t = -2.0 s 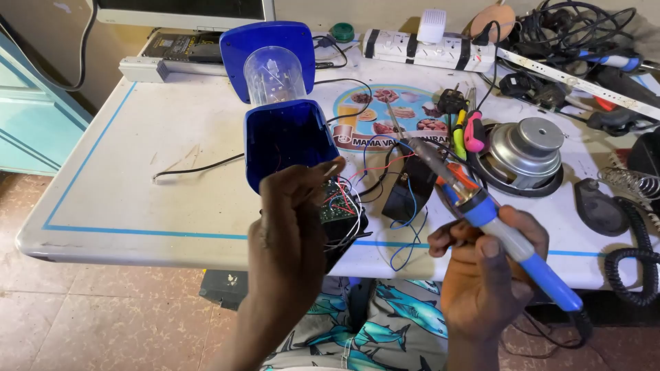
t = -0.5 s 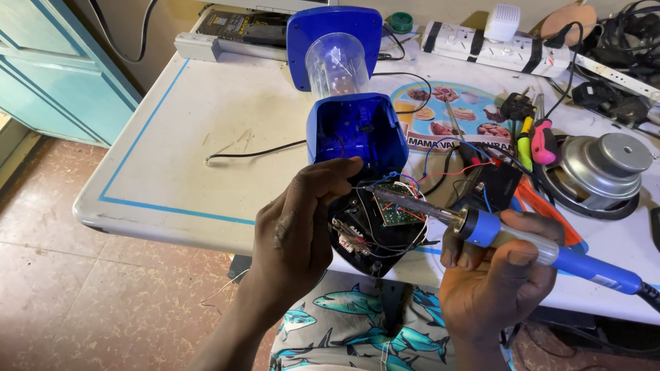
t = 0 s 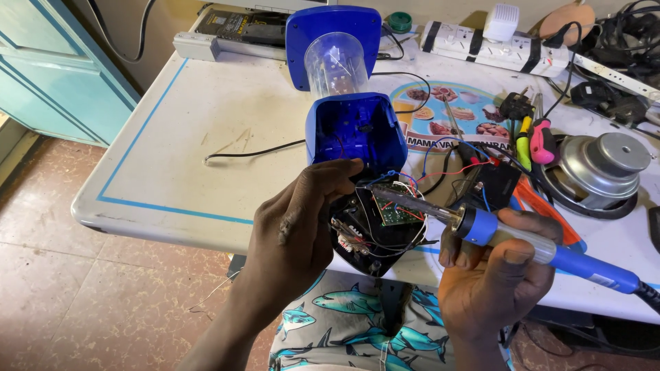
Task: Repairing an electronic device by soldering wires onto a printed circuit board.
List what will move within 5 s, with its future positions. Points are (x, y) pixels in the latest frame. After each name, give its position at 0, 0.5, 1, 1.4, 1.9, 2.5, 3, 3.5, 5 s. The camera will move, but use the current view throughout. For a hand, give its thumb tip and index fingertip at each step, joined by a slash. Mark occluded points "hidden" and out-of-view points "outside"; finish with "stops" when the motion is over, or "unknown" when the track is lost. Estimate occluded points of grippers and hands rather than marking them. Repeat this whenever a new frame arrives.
blue and grey soldering iron: (490, 231) (489, 232) (487, 232) (486, 233) (481, 232) (477, 229) (474, 228) (474, 228) (478, 235)
left hand: (307, 215)/(351, 168) (307, 206)/(350, 168) (300, 219)/(349, 176) (301, 215)/(348, 178) (302, 203)/(343, 174) (303, 203)/(343, 176) (309, 196)/(341, 175) (307, 199)/(342, 181) (303, 186)/(327, 173)
right hand: (520, 249)/(506, 223) (518, 251)/(504, 224) (515, 252)/(502, 224) (514, 252)/(498, 224) (508, 252)/(494, 224) (504, 249)/(490, 221) (498, 244)/(487, 221) (497, 247)/(488, 220) (486, 233)/(489, 232)

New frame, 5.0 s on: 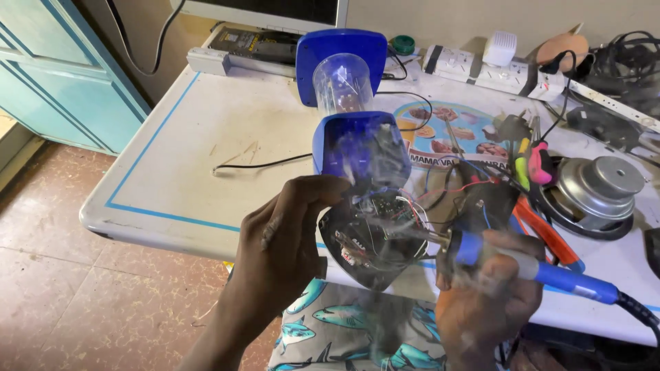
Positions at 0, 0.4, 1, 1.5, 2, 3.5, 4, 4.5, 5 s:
blue and grey soldering iron: (481, 253) (489, 254) (481, 250) (477, 248) (528, 259) (497, 224) stops
left hand: (313, 200)/(337, 189) (309, 197)/(329, 187) (318, 204)/(329, 189) (313, 203)/(314, 201) (321, 236)/(326, 239) (376, 192)/(381, 187) stops
right hand: (488, 251)/(491, 250) (516, 265)/(503, 250) (503, 258)/(491, 244) (500, 258)/(489, 241) (555, 263)/(538, 251) (515, 222)/(506, 214) stops

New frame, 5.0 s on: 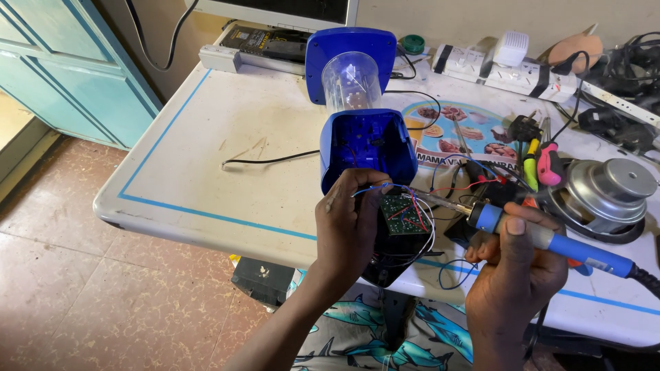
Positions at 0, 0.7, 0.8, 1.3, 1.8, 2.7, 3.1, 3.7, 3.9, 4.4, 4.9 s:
blue and grey soldering iron: (499, 222) (498, 221) (498, 222) (496, 222) (497, 221) (475, 247) (455, 242) (454, 241) (453, 240) (477, 250) (519, 234)
left hand: (376, 186)/(382, 181) (377, 186)/(384, 181) (378, 186)/(383, 181) (379, 186)/(384, 182) (363, 189)/(370, 181) (314, 207)/(317, 208) (322, 205)/(326, 203) (328, 205)/(332, 202) (319, 204)/(329, 198) (310, 193)/(321, 190) (366, 191)/(372, 184)
right hand: (515, 220)/(508, 214) (516, 221)/(506, 213) (514, 220)/(506, 213) (513, 219)/(504, 213) (513, 218)/(506, 213) (493, 250)/(486, 239) (471, 250)/(465, 231) (470, 250)/(466, 229) (470, 248)/(464, 228) (494, 257)/(489, 242) (536, 231)/(527, 230)

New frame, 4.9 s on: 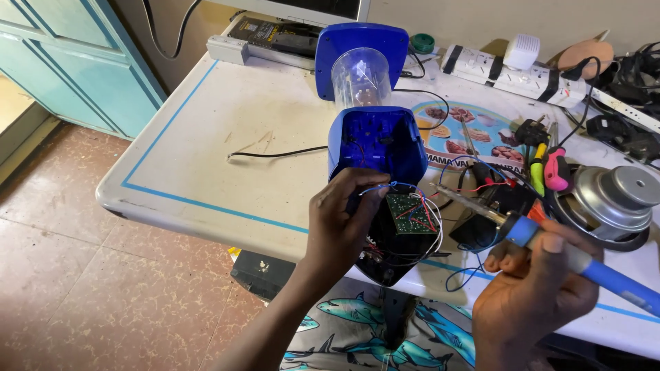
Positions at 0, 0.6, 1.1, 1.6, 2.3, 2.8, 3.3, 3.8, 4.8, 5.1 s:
blue and grey soldering iron: (533, 238) (506, 231) (510, 231) (533, 236) (481, 248) (450, 241) stops
left hand: (378, 189)/(385, 182) (390, 186)/(393, 180) (387, 186)/(389, 180) (350, 192)/(353, 188) (328, 197)/(332, 192) (334, 199)/(334, 193) (334, 200)/(335, 193) (335, 200)/(336, 193) (327, 198)/(330, 191) (325, 197)/(328, 190)
right hand: (551, 236)/(541, 234) (524, 228)/(517, 224) (527, 229)/(519, 226) (552, 235)/(539, 231) (495, 250)/(490, 238) (466, 244)/(459, 231) stops

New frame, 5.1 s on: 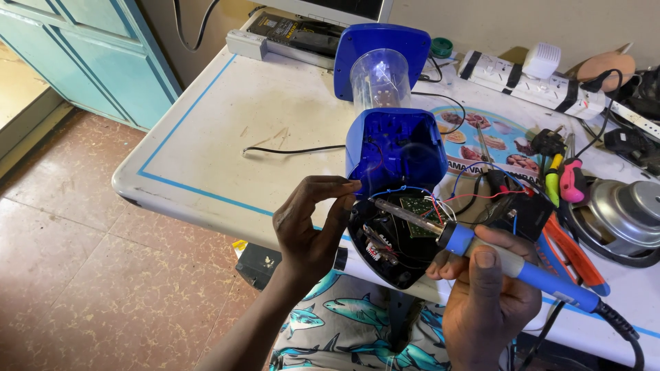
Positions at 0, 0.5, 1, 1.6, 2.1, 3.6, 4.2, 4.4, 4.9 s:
blue and grey soldering iron: (469, 244) (471, 246) (473, 252) (474, 250) (572, 279) (550, 244) (552, 245) (553, 253) (525, 247)
thin solder wire: (359, 194) (357, 193) hidden hidden (329, 182) (325, 148) (480, 258) (481, 261) (453, 260)
left hand: (349, 196)/(352, 189) (346, 195)/(351, 188) (342, 192)/(348, 188) (340, 191)/(346, 187) (319, 181)/(323, 183) (327, 152)/(306, 165) (472, 256)/(475, 256) (478, 257)/(485, 249) (432, 256)/(442, 263)
right hand: (486, 250)/(478, 234) (487, 251)/(480, 235) (492, 256)/(482, 243) (491, 254)/(483, 240) (604, 287)/(580, 277) (576, 255)/(563, 239) (488, 267)/(568, 245) (480, 278)/(568, 258) (457, 267)/(532, 247)

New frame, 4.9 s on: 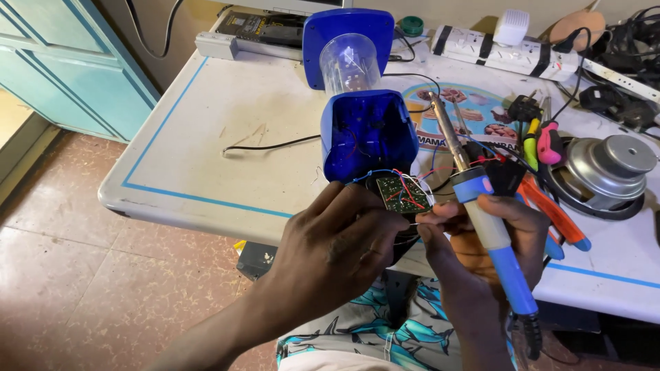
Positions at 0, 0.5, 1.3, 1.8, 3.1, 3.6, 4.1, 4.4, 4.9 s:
blue and grey soldering iron: (480, 203) (457, 194) (440, 180) (427, 158) (409, 157) (402, 155) stops
thin solder wire: (414, 224) (391, 212) (369, 120) hidden hidden hidden hidden hidden hidden
left hand: (392, 221)/(400, 226) (376, 206)/(380, 206) (356, 113)/(359, 114) (354, 106)/(355, 105) stops
right hand: (422, 230)/(485, 202) (410, 227)/(456, 197) (450, 186)/(459, 177) (431, 165)/(445, 152) (412, 172)/(425, 152) (403, 171)/(417, 152) stops

